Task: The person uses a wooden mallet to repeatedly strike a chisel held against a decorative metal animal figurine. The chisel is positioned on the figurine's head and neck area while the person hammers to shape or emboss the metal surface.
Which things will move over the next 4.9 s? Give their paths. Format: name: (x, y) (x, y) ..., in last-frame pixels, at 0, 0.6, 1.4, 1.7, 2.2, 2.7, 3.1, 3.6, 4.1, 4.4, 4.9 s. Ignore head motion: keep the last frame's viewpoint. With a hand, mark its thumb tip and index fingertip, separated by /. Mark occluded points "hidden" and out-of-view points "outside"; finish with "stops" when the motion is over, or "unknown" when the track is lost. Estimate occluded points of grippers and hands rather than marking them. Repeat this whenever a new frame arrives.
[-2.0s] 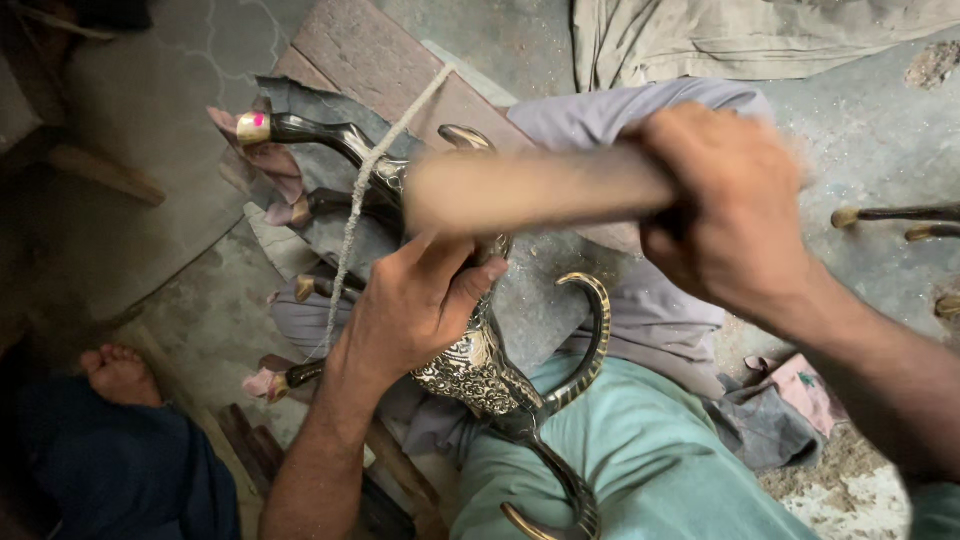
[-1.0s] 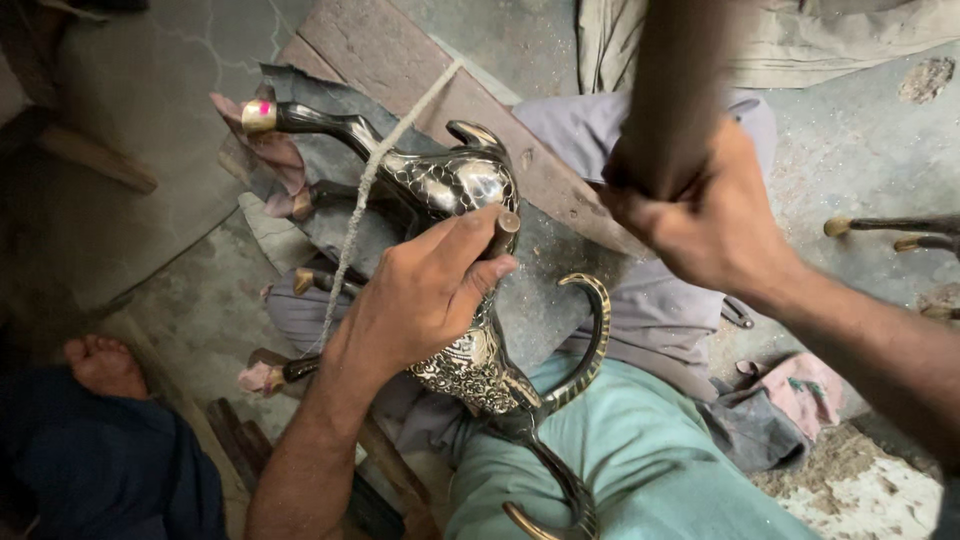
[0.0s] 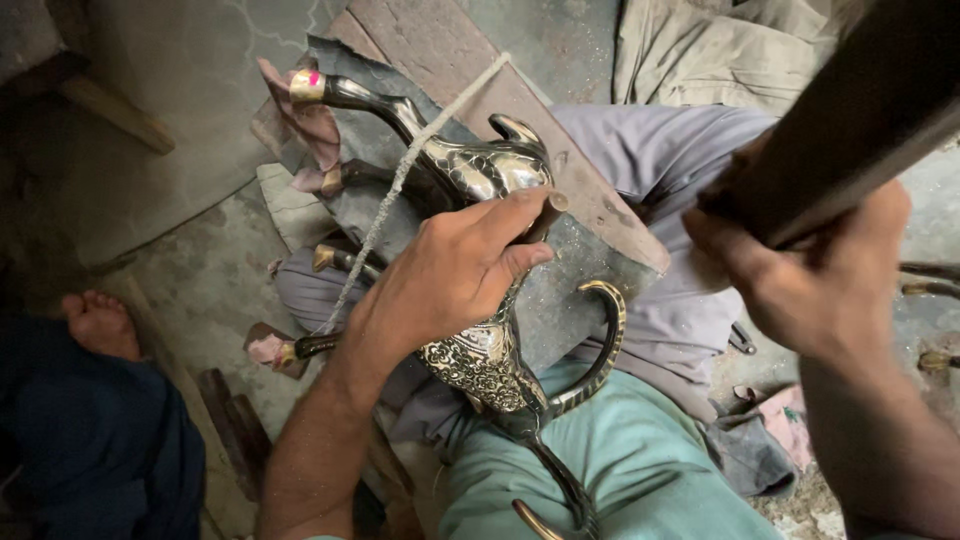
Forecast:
wooden mallet: (840, 135) (741, 250) (764, 219) (766, 218) (800, 169) (507, 47) (537, 45) (506, 58) (477, 67) (448, 78) (734, 64)
small metal chisel: (545, 219) (337, 343) (448, 331) (430, 293) (441, 187) (451, 192) (454, 199) (454, 205) (459, 203) (474, 210) (437, 155)
left hand: (547, 251)/(545, 188) (372, 330)/(331, 315) (469, 338)/(451, 311) (456, 300)/(435, 275) (485, 187)/(453, 184) (497, 199)/(461, 202) (499, 205)/(465, 208) (497, 213)/(462, 208) (502, 211)/(474, 215) (513, 221)/(486, 219) (477, 196)/(443, 160)
right hand: (711, 228)/(739, 186) (705, 274)/(736, 249) (721, 229)/(738, 221) (722, 226)/(739, 217) (749, 211)/(788, 172) (605, 37)/outside (642, 5)/outside outside (559, 24)/outside (542, 48)/outside (797, 162)/(809, 68)

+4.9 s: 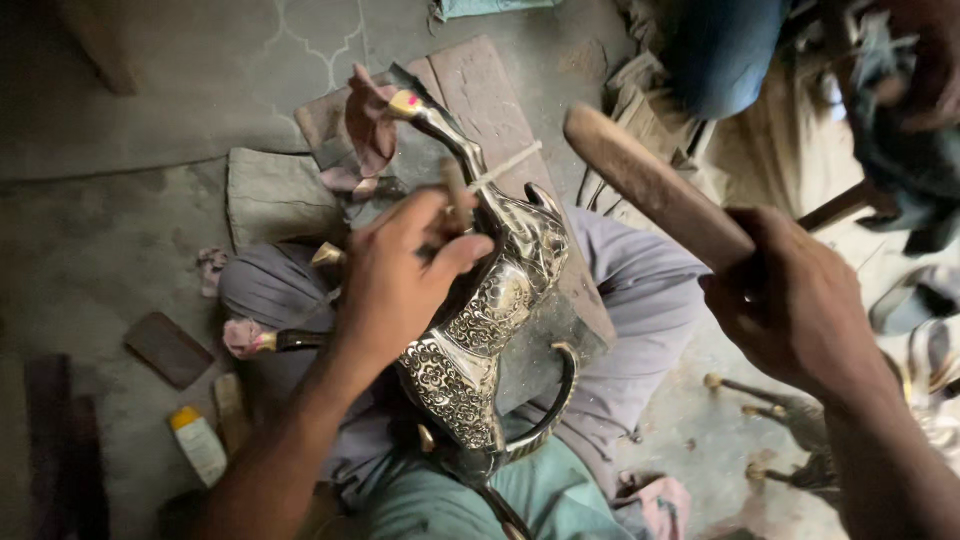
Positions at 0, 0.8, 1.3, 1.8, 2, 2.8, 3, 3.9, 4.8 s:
wooden mallet: (682, 207) (646, 277) (634, 255) (649, 255) (632, 250) (624, 266) (629, 264) (630, 297) (635, 309)
small metal chisel: (458, 198) (534, 235) (514, 236) (506, 234) (505, 233) (498, 241) (494, 232) (495, 224) (519, 260)
left hand: (482, 243)/(461, 204) (516, 271)/(525, 229) (497, 272)/(510, 227) (487, 270)/(500, 224) (486, 271)/(500, 226) (480, 275)/(495, 228) (476, 275)/(490, 226) (488, 264)/(491, 219) (492, 285)/(518, 247)
right hand: (713, 287)/(728, 226) (686, 314)/(675, 264) (670, 307)/(678, 254) (646, 315)/(671, 256) (661, 315)/(675, 258) (639, 327)/(659, 275) (639, 334)/(656, 284) (621, 358)/(652, 316) (627, 361)/(658, 312)

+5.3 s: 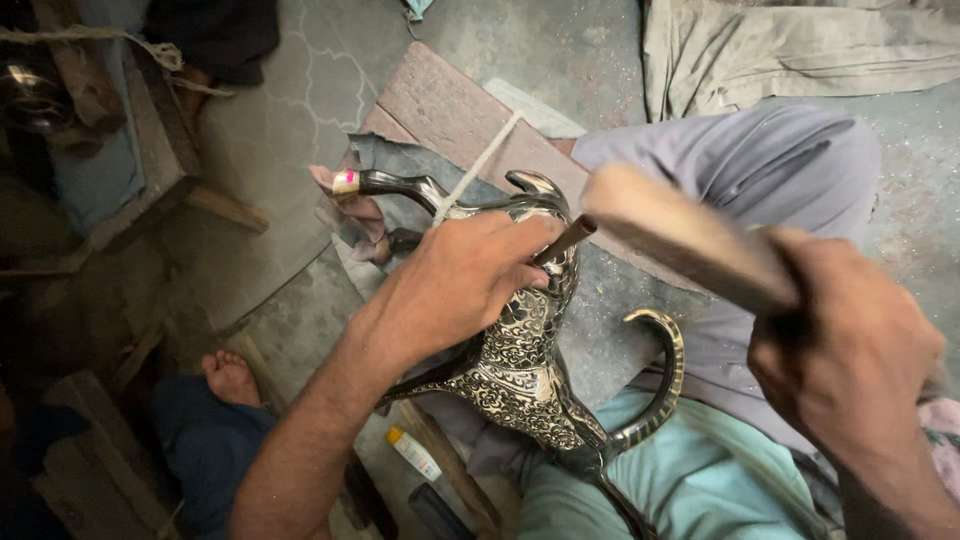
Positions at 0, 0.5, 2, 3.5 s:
wooden mallet: (705, 247) (831, 202) (700, 212) (712, 188)
small metal chisel: (561, 243) (562, 246) (558, 221) (538, 208)
left hand: (541, 282)/(555, 230) (542, 282)/(556, 230) (547, 261)/(540, 224) (539, 252)/(530, 208)
right hand: (774, 310)/(770, 240) (753, 305)/(811, 243) (769, 260)/(744, 187) (772, 249)/(760, 176)

